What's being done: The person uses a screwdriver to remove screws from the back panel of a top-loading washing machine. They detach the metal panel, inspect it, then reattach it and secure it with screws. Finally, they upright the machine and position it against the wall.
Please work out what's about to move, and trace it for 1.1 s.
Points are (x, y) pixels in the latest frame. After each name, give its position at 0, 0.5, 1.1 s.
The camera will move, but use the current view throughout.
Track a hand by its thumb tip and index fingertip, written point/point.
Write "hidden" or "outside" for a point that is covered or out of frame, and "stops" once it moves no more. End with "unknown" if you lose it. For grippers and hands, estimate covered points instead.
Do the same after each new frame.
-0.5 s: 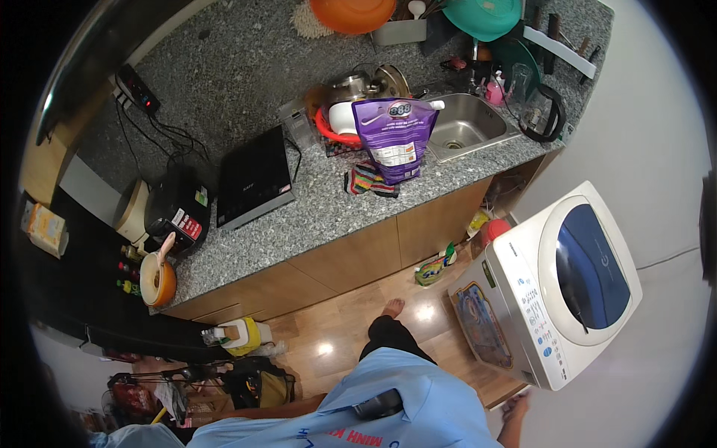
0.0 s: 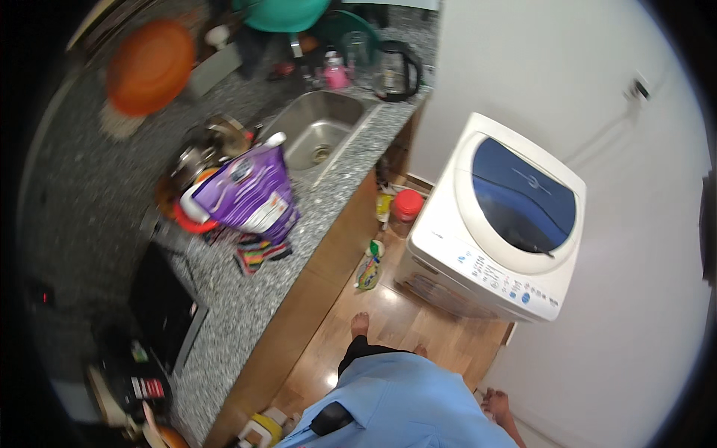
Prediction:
left hand: (331, 375)/(330, 373) (316, 339)/(317, 336) (329, 342)/(330, 335)
right hand: (488, 388)/(484, 395) (440, 397)/(432, 404) (451, 389)/(442, 398)

